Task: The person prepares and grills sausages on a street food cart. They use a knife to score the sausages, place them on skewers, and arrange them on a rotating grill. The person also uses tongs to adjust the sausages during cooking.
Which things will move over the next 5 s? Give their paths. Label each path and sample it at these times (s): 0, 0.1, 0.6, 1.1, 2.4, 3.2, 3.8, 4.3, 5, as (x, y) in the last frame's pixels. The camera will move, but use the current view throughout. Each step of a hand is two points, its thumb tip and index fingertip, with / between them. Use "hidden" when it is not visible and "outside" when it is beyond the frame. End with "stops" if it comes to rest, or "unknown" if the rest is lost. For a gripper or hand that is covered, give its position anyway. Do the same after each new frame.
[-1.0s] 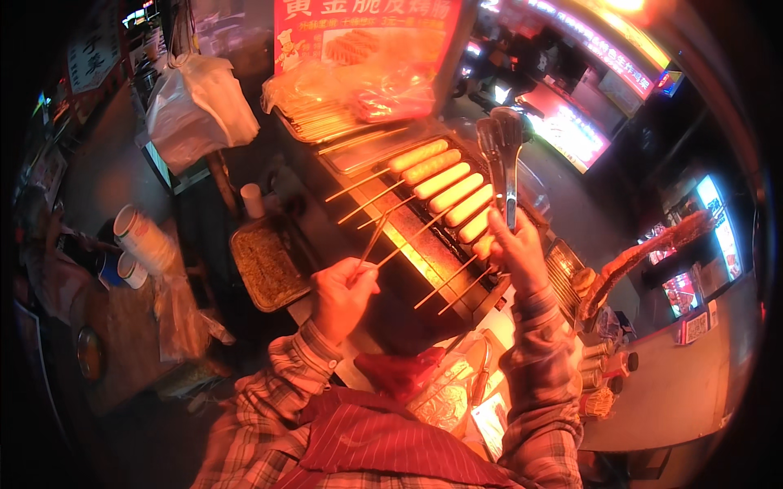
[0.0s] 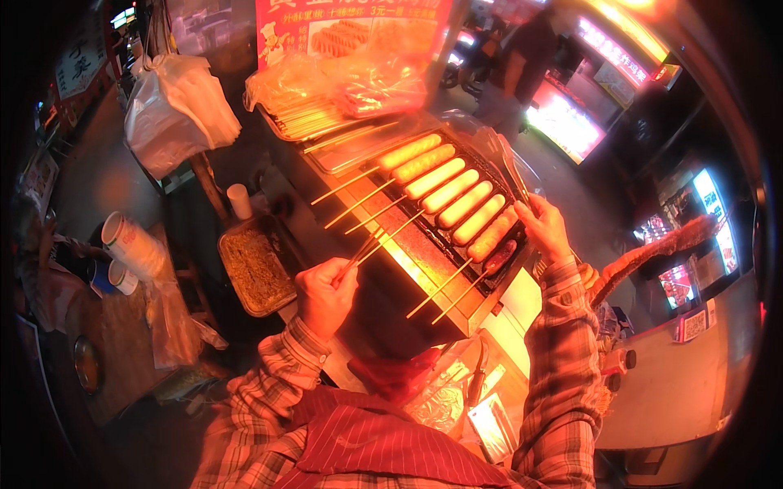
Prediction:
metal tongs: (514, 177) (519, 175) (512, 182) (509, 188) (485, 197) (517, 179) (521, 194) (528, 193) (527, 192)
bamboo skewer: (366, 246) (369, 245) (367, 250) (377, 244) (432, 252) (409, 252) stops
bamboo skewer: (369, 247) (372, 247) (370, 250) (380, 245) (430, 257) (382, 261) hidden hidden hidden
left hand: (352, 268)/(354, 266) (353, 267)/(355, 266) (353, 267)/(352, 272) (363, 257)/(362, 261) (416, 298)/(438, 296) (372, 282)/(374, 282) (372, 273)/(370, 269) stops
right hand: (518, 204)/(523, 198) (522, 201)/(527, 192) (530, 204)/(533, 190) (529, 204)/(527, 189) (441, 262)/(438, 259) (498, 228)/(495, 226) (524, 226)/(524, 221) (533, 218)/(542, 208) (535, 218)/(544, 204)

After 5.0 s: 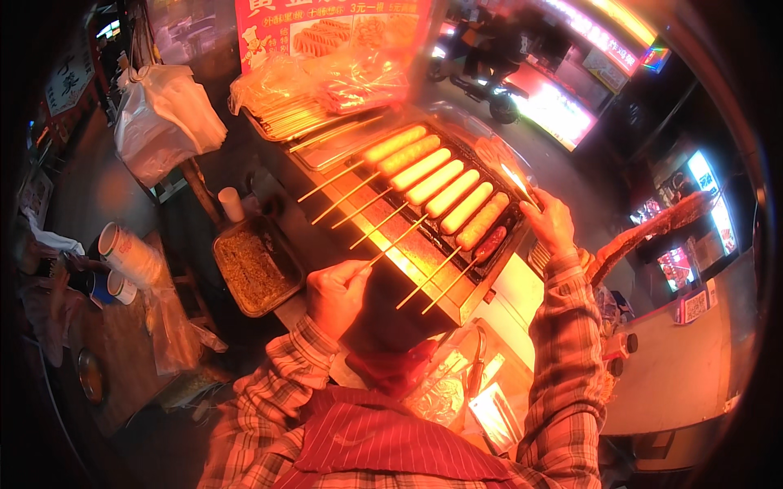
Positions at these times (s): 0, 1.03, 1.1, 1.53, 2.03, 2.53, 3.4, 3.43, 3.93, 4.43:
metal tongs: (515, 178) (510, 188) (505, 186) (532, 168) (472, 193) (525, 176) (526, 187) (526, 187) (528, 184) (522, 195)
left hand: (366, 268)/(365, 265) (381, 253)/(376, 255) (382, 253)/(379, 253) (393, 256)/(379, 255) (437, 302)/(449, 298) (376, 289)/(373, 290) stops
right hand: (524, 204)/(533, 190) (536, 208)/(530, 191) (535, 205)/(529, 189) (551, 202)/(559, 179) (459, 263)/(450, 262) (523, 220)/(517, 224) (532, 215)/(540, 208) (533, 214)/(541, 207) (533, 211)/(541, 201) (542, 213)/(546, 200)

